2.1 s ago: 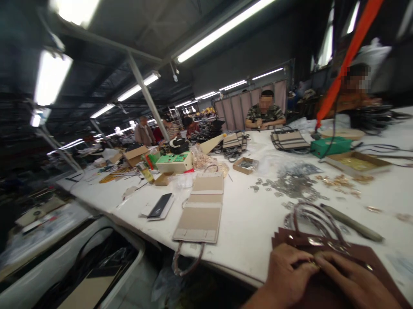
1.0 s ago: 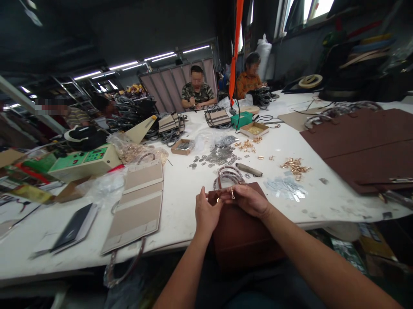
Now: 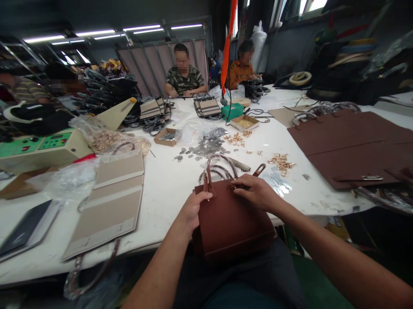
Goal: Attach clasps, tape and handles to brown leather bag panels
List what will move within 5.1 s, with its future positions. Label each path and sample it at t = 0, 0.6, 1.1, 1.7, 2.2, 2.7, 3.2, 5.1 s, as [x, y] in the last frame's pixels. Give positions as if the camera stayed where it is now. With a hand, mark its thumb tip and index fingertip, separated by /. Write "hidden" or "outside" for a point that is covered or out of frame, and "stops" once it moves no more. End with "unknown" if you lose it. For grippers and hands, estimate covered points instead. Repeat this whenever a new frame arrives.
brown leather bag panel with handles and beige lining: [232, 219] [232, 220] [230, 221] [229, 218] [230, 217] [229, 218] [231, 220] [212, 208]
left hand: [213, 196]/[217, 191] [211, 194]/[217, 191] [212, 192]/[216, 192] [211, 192]/[217, 190] [211, 191]/[218, 188] [212, 192]/[217, 191] [212, 192]/[217, 192] [211, 201]/[213, 203]
right hand: [236, 190]/[231, 186] [231, 191]/[225, 189] [230, 192]/[224, 189] [234, 187]/[229, 183] [231, 188]/[226, 186] [229, 192]/[224, 190] [233, 191]/[224, 189] unknown

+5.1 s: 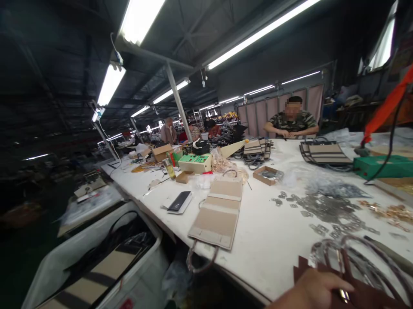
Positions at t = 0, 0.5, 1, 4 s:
brown leather bag panel with handles and beige lining: [348, 294] [351, 289] outside [223, 199]
left hand: [353, 282]/[354, 287] [349, 285]/[345, 286] [373, 308]/outside [198, 237]/[188, 230]

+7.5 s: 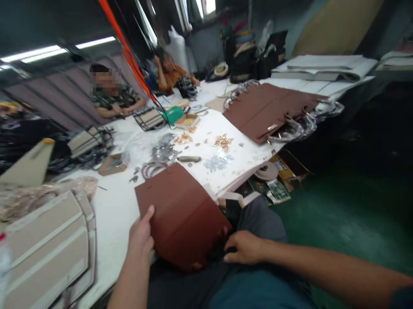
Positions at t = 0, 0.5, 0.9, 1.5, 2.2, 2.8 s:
brown leather bag panel with handles and beige lining: [182, 215] [180, 212] [177, 208] [179, 205] [182, 212] [181, 208]
left hand: [153, 204]/[153, 202] [154, 207]/[154, 201] [154, 210]/[154, 205] [155, 211]/[144, 206] [158, 225]/[143, 219] [153, 185]/[149, 185]
right hand: [225, 256]/[225, 251] [218, 231]/[214, 227] [218, 148]/[222, 146] [223, 148]/[222, 147] [205, 187]/[201, 185] [203, 184]/[194, 180]

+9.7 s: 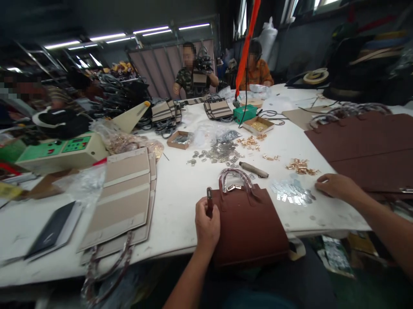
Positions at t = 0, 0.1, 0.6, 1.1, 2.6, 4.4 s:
brown leather bag panel with handles and beige lining: [248, 227] [249, 230] [248, 232] [244, 232] [238, 233] hidden
small gold clasp: hidden hidden [226, 217] [219, 216] [216, 214] hidden
left hand: [214, 206]/[211, 201] [214, 207]/[208, 199] [213, 216]/[216, 213] [210, 213]/[213, 212] [205, 214]/[210, 218] unknown
right hand: [317, 179]/[322, 184] [317, 180]/[318, 182] [226, 216]/[223, 212] [222, 215]/[218, 211] [216, 220]/[214, 213] unknown

